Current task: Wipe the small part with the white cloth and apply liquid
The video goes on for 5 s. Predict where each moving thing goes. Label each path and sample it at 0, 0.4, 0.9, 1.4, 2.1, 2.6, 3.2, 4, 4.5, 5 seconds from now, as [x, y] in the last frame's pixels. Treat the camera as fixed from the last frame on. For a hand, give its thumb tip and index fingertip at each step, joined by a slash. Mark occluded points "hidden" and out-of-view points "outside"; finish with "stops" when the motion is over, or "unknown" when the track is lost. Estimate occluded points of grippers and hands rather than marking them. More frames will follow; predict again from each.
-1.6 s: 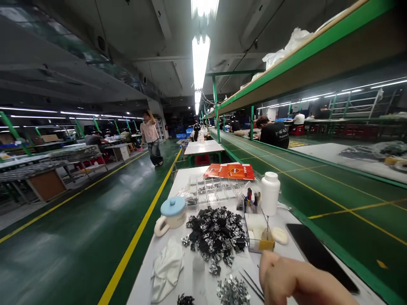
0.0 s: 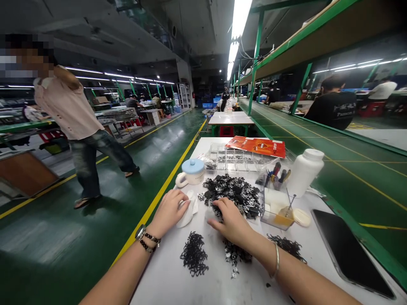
white cloth: [188, 210] [198, 195] [227, 208] [227, 206] [229, 214] [231, 219] [230, 213] [233, 227] [231, 223] [228, 217]
small translucent dropper bottle: [211, 215] [227, 203] [246, 204] [245, 212] [252, 222] [254, 230] [247, 227] [253, 229] [242, 214] [235, 219]
left hand: [191, 201]/[189, 205] [196, 175]/[200, 180] [232, 182]/[235, 180] [231, 187]/[234, 188] unknown
right hand: [212, 219]/[212, 208] [227, 199]/[221, 202] [241, 209]/[242, 214] [239, 218]/[239, 222] [246, 219]/[247, 227] [251, 223]/[245, 237] [244, 225]/[238, 232] [250, 225]/[250, 234] [237, 216]/[237, 221] [234, 226]/[234, 225]

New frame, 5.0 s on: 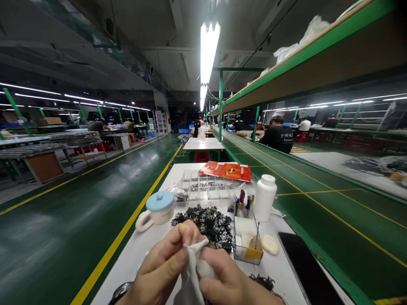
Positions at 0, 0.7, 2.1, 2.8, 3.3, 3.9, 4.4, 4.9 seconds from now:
white cloth: [191, 275] [144, 262] stops
small translucent dropper bottle: [205, 270] [226, 247] [259, 261] [254, 277] [252, 283] [253, 280] [254, 269] [259, 269]
large pile of black and silver parts: [209, 225] [209, 225] [209, 225] [209, 225] [209, 225] [209, 225] [211, 232] [208, 234]
left hand: [187, 247]/[191, 249] [165, 231]/[163, 234] [194, 278]/[195, 284] unknown
right hand: [199, 287]/[200, 283] [218, 238]/[216, 244] [253, 250]/[250, 258] [248, 276]/[248, 289] [247, 284]/[249, 302] [247, 281]/[248, 298] [250, 271]/[249, 284] [253, 266]/[252, 279]

